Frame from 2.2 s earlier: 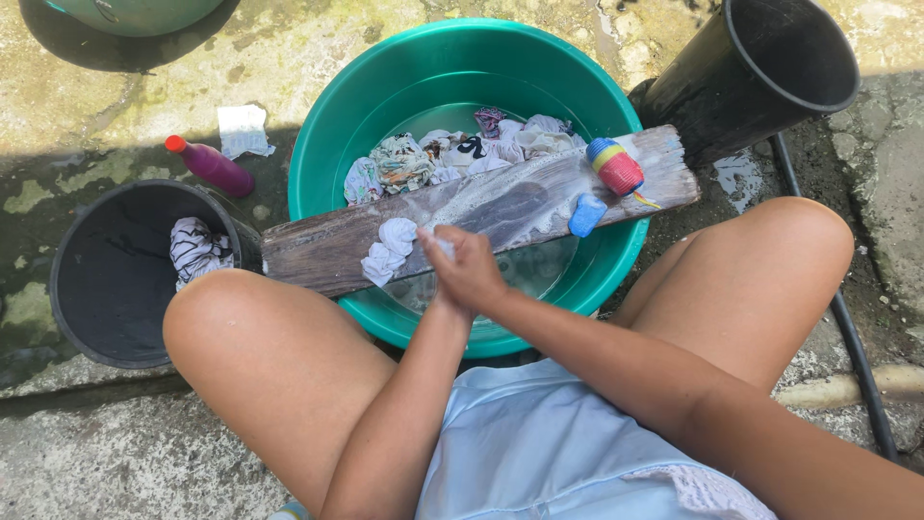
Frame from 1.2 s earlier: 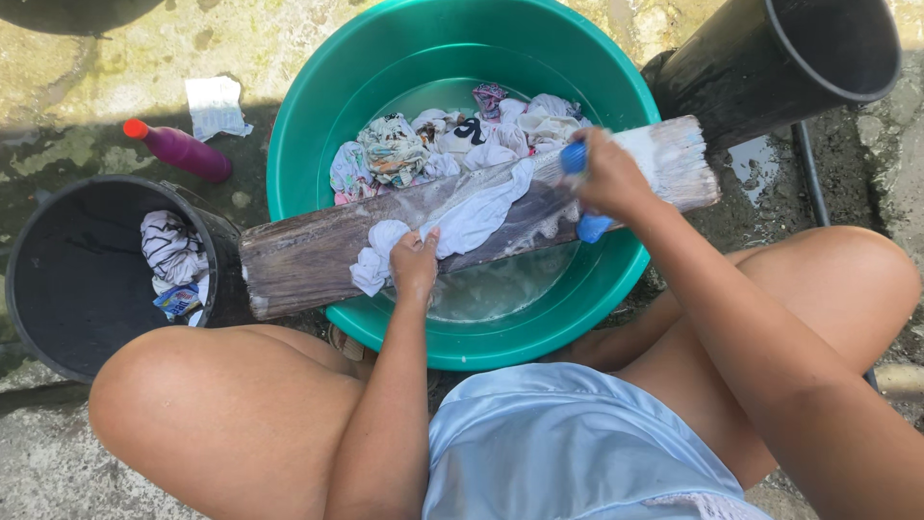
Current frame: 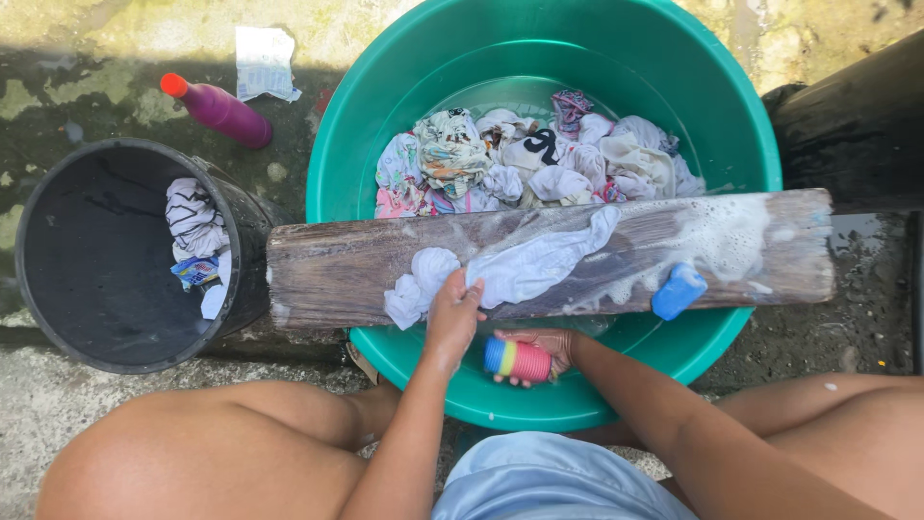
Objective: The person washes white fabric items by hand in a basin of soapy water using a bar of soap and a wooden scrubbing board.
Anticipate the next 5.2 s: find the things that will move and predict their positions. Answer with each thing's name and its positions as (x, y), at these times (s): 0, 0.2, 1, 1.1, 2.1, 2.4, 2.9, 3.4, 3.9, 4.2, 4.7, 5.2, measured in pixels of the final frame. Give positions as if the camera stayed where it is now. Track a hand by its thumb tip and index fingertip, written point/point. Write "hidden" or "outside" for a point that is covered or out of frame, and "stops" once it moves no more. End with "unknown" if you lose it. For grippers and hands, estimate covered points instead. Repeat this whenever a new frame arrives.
white sock: (537, 260) (548, 249) (529, 248) (553, 232) (561, 231) (568, 234) (572, 234) (573, 235) (539, 251) (542, 259) (536, 261) (581, 235)
red, yellow and blue scrubber: (518, 360) (507, 334) (539, 256) (495, 306) (500, 293) (496, 277) (484, 269) (511, 286) (626, 222) (627, 224) (571, 227) (522, 284)
left hand: (482, 283)/(485, 270) (474, 274)/(486, 272) (473, 270)/(483, 270) (474, 269)/(485, 269) (489, 290)/(477, 285) (489, 296)/(481, 295) (493, 306)/(482, 301) (489, 298)/(481, 295) (505, 292)/(495, 303) (501, 309)/(490, 310) (505, 308)/(493, 311) (510, 309)/(496, 313)
right hand: (498, 327)/(496, 372) (499, 302)/(476, 291) (545, 249)/(553, 213) (500, 301)/(500, 266) (513, 268)/(514, 228) (498, 268)/(503, 226) (484, 268)/(486, 226) (511, 280)/(515, 241) (592, 213)/(627, 173) (601, 222)/(602, 186) (549, 223)/(546, 189) (523, 275)/(512, 243)

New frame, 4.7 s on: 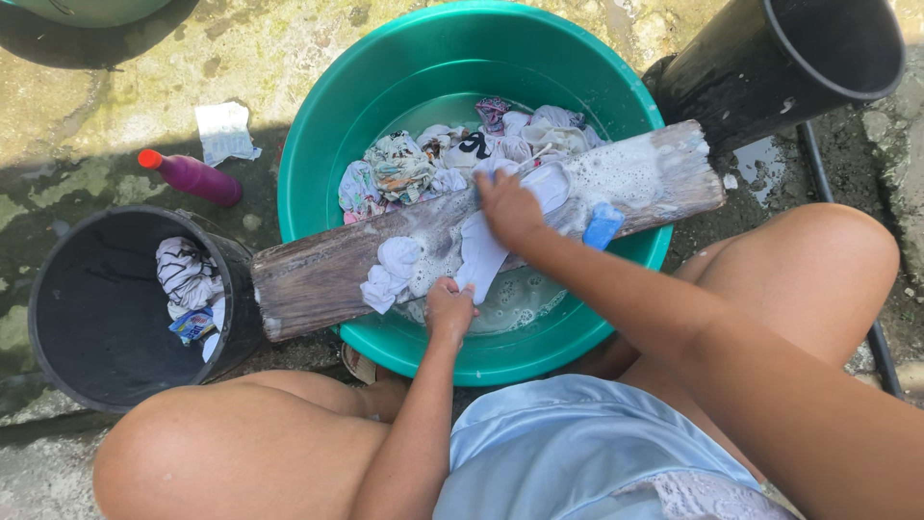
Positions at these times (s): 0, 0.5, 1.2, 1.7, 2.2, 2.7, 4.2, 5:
white sock: (487, 241) (520, 210) (478, 240) (459, 253) (460, 247) (454, 230) (515, 232) (490, 252)
crumpled white sock: (390, 272) (390, 272) (390, 272) (390, 272) (390, 272) (390, 272) (413, 251) (395, 267)
red, yellow and blue scrubber: (495, 188) (466, 246) (616, 186) stops
left hand: (469, 289)/(458, 295) (473, 290)/(462, 296) (478, 251)/(481, 251) (432, 248)/(411, 243) (448, 246)/(418, 227) (367, 253)/(383, 235) (395, 247)/(387, 244) (469, 241)/(470, 235)
right hand: (489, 205)/(480, 176) (477, 255)/(462, 230) (494, 184)/(462, 208) (472, 206)/(438, 229) (469, 214)/(458, 244) (451, 201)/(445, 214) (518, 212)/(517, 211) (506, 255)/(493, 248)

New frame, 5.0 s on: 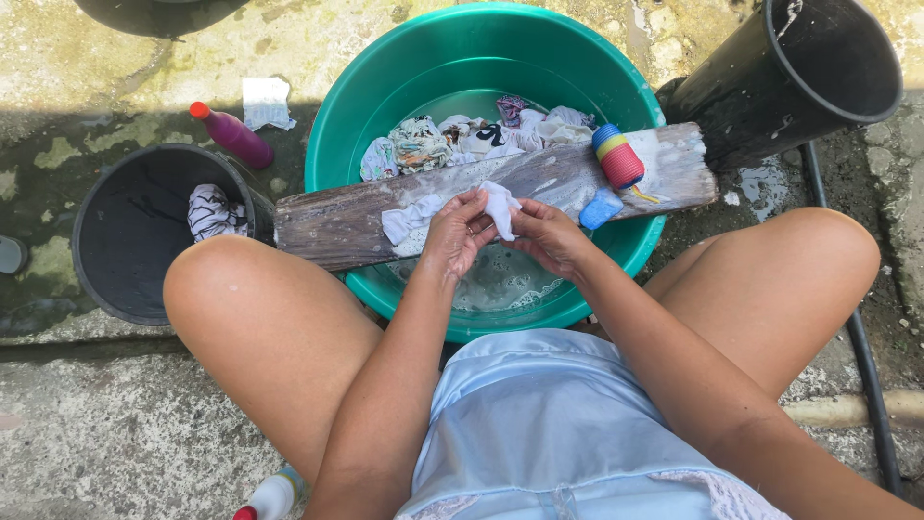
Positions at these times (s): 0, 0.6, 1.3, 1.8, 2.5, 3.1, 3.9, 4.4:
white sock: (498, 207) (505, 216) (540, 224) (517, 232) (509, 234) (524, 218) (485, 209) (473, 221)
blue soap bar: (601, 209) (601, 209) (601, 209) (601, 209) (601, 209) (601, 209) (542, 213) hidden
left hand: (480, 194)/(482, 191) (514, 214)/(510, 206) (510, 217)/(510, 211) (486, 233)/(494, 225) (493, 224)/(503, 223) (490, 190)/(533, 200) (434, 207)/(441, 213) (454, 226)/(451, 234)
right hand: (513, 209)/(502, 205) (523, 195)/(518, 202) (560, 197)/(543, 206) (540, 214)/(525, 219) (537, 216)/(520, 219) (564, 186)/(535, 204) (555, 218)/(547, 197) (484, 205)/(476, 178)

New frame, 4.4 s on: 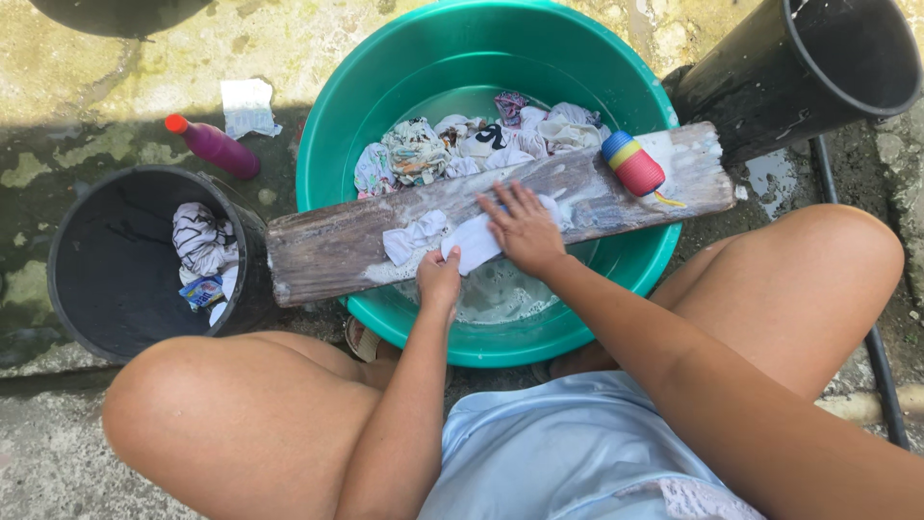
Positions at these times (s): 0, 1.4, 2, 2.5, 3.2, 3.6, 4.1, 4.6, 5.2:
white sock: (478, 238) (477, 266) (523, 193) (525, 194) (469, 236) (503, 216) (494, 227) (520, 205) (512, 199)
red, yellow and blue scrubber: (632, 165) (632, 165) (664, 145) (483, 211) (502, 219) (586, 183) (552, 178) (461, 243) (459, 241)
left hand: (458, 245)/(455, 253) (452, 223)/(476, 241) (480, 237)/(467, 224) (460, 224)/(451, 228) (448, 242)/(437, 231) (456, 237)/(448, 232) (451, 246)/(449, 239) (450, 246)/(446, 237) (455, 238)/(446, 244)
right hand: (490, 225)/(480, 196) (442, 234)/(438, 235) (614, 147)/(640, 112) (478, 233)/(486, 178) (497, 245)/(513, 165) (560, 187)/(583, 146) (522, 198)/(531, 161) (480, 248)/(478, 219) (465, 261)/(460, 227)

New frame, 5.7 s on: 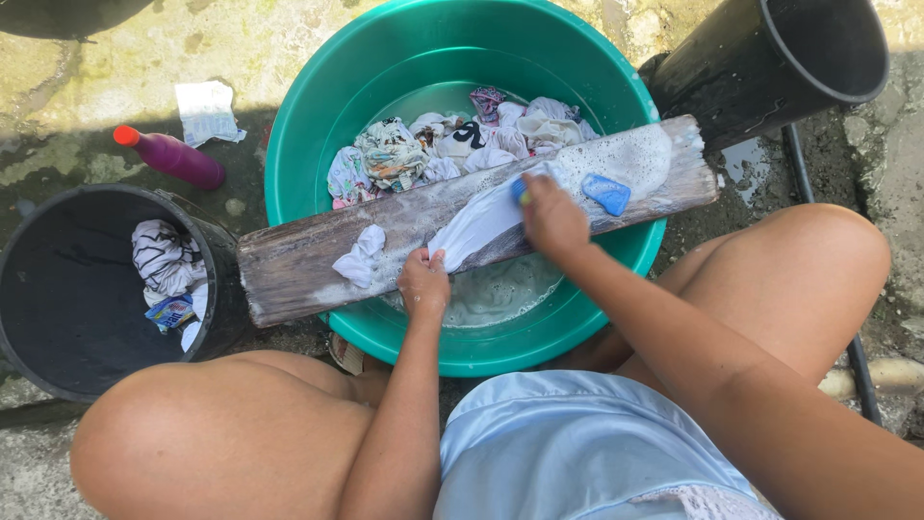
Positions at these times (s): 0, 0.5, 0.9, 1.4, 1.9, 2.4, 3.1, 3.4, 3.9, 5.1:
white sock: (481, 220) (485, 218) (492, 216) (468, 210) (459, 232) (488, 202) (463, 229) (471, 222) (498, 205) (464, 198)
red, yellow and blue scrubber: (523, 192) (531, 152) (557, 162) (550, 163) (519, 183) (442, 241) (478, 214) (543, 158) (411, 233) (572, 153)
left hand: (438, 250)/(429, 252) (439, 257)/(433, 263) (437, 248)/(439, 251) (432, 237)/(426, 245) (435, 260)/(422, 269) (443, 254)/(424, 254) (430, 252)/(430, 257) (422, 258)/(422, 252) (423, 267)/(420, 261) (415, 235)/(402, 229)
right hand: (524, 203)/(522, 172) (530, 157)/(536, 146) (548, 176)/(559, 142) (538, 173)/(560, 130) (518, 197)/(512, 170) (452, 248)/(461, 223) (476, 228)/(487, 199) (526, 165)/(548, 149) (409, 251)/(416, 222) (555, 187)/(553, 174)

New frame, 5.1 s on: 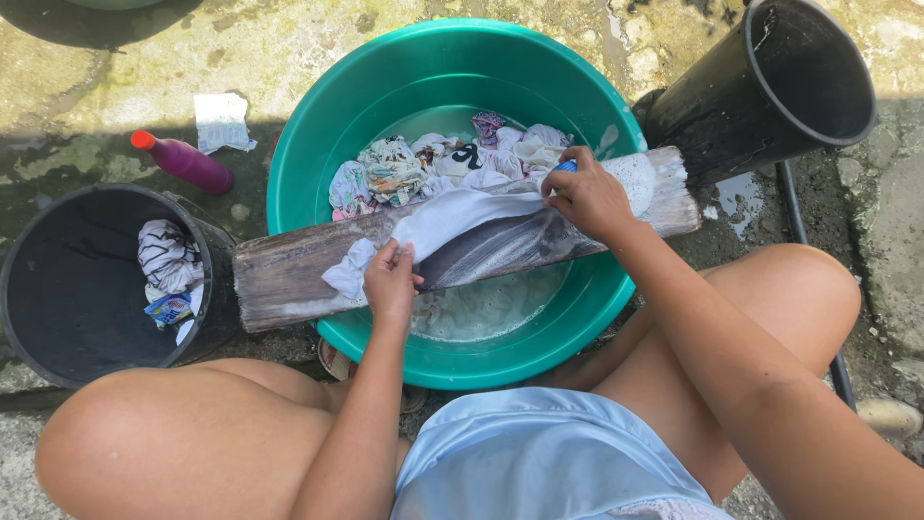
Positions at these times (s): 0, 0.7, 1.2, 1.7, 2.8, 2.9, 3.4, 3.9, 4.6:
white sock: (459, 214) (501, 228) (460, 249) (483, 228) (471, 232) (472, 230) (465, 254) (476, 237) (461, 249)
red, yellow and blue scrubber: (566, 173) (464, 233) (473, 231) (551, 181) (552, 192) (554, 193) (524, 212) (546, 183) (478, 244)
left hand: (410, 248)/(399, 241) (433, 276)/(420, 276) (436, 280)/(418, 280) (453, 245)/(447, 251) (424, 247)/(425, 252) (420, 246)/(423, 254) (424, 271)/(416, 279) (422, 280)/(412, 276) (424, 278)/(408, 274)
right hand: (548, 206)/(546, 194) (451, 243)/(457, 215) (476, 251)/(462, 227) (541, 209)/(538, 205) (532, 222)/(531, 213) (536, 217)/(533, 212) (510, 227)/(508, 194) (534, 199)/(540, 166) (474, 255)/(472, 237)

